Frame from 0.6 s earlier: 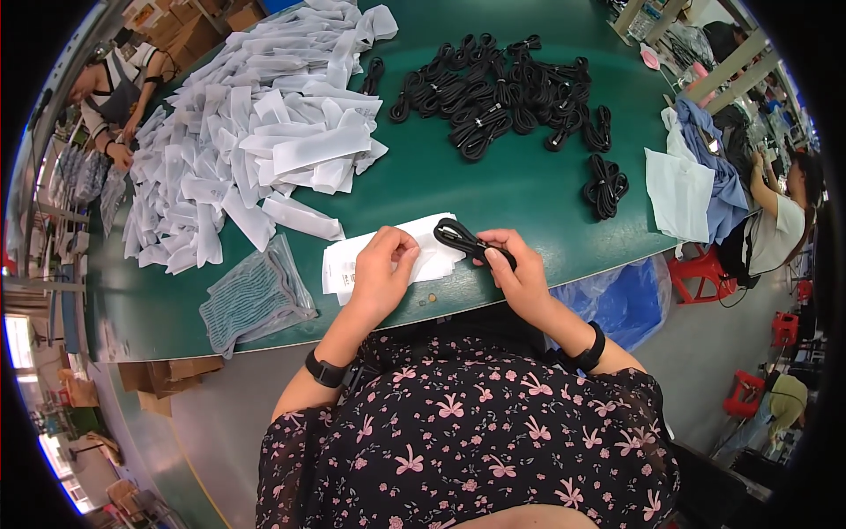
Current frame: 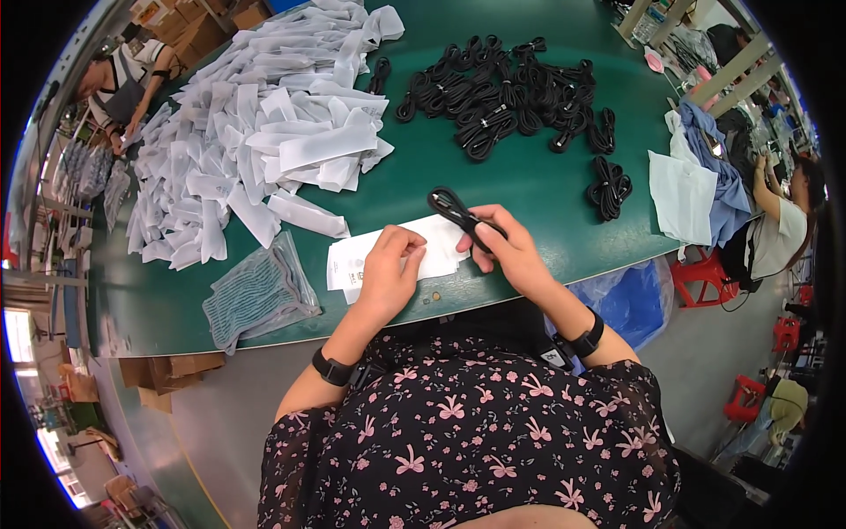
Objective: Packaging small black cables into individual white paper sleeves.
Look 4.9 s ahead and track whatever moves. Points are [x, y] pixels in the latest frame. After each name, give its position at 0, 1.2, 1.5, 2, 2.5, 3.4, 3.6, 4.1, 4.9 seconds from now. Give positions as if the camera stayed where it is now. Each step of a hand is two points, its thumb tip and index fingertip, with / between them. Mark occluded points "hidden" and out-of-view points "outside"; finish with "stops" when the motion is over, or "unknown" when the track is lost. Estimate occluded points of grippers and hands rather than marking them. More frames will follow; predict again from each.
coiled black cable: [465, 221] [459, 249] [458, 221] [426, 223] hidden hidden hidden hidden hidden
white paper sleeve: [397, 254] [414, 254] [409, 230] [422, 255] [408, 206] [288, 198] stops
white paper sleeve: hidden hidden hidden hidden [397, 252] [397, 252] [397, 252] [411, 253] [317, 183]
left hand: [420, 250]/[418, 245] [427, 237]/[422, 234] [419, 222]/[413, 225] [413, 199]/[429, 198] [350, 180]/[366, 168] [423, 247]/[418, 242] [422, 246]/[418, 242] [428, 236]/[423, 233] [438, 246]/[435, 237]
right hand: [476, 229]/[462, 219] [457, 253]/[459, 234] [454, 229]/[472, 214] [435, 243]/[424, 213] [506, 177]/[504, 160] [497, 249]/[490, 225] [491, 259]/[478, 238] [463, 255]/[451, 233] [562, 218]/[572, 207]

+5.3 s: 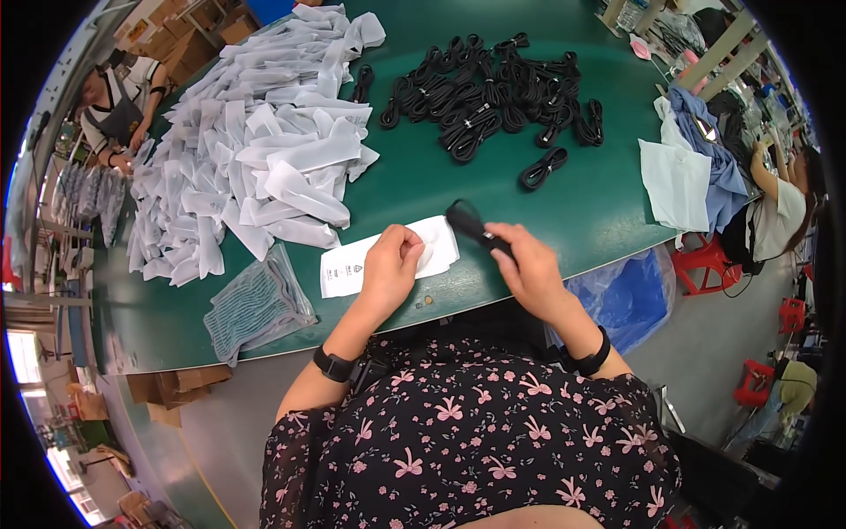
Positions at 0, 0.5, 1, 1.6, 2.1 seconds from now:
coiled black cable: [480, 231] [460, 240] [454, 261] [445, 235] hidden
white paper sleeve: [389, 258] [387, 258] [391, 261] [401, 246] [316, 186]
left hand: [424, 250]/[415, 246] [422, 249]/[415, 245] [424, 258]/[423, 254] [416, 233]/[411, 231] [291, 141]/[301, 136]
right hand: [496, 251]/[493, 223] [488, 262]/[472, 229] [479, 271]/[457, 248] [446, 251]/[442, 218] [531, 182]/[544, 161]

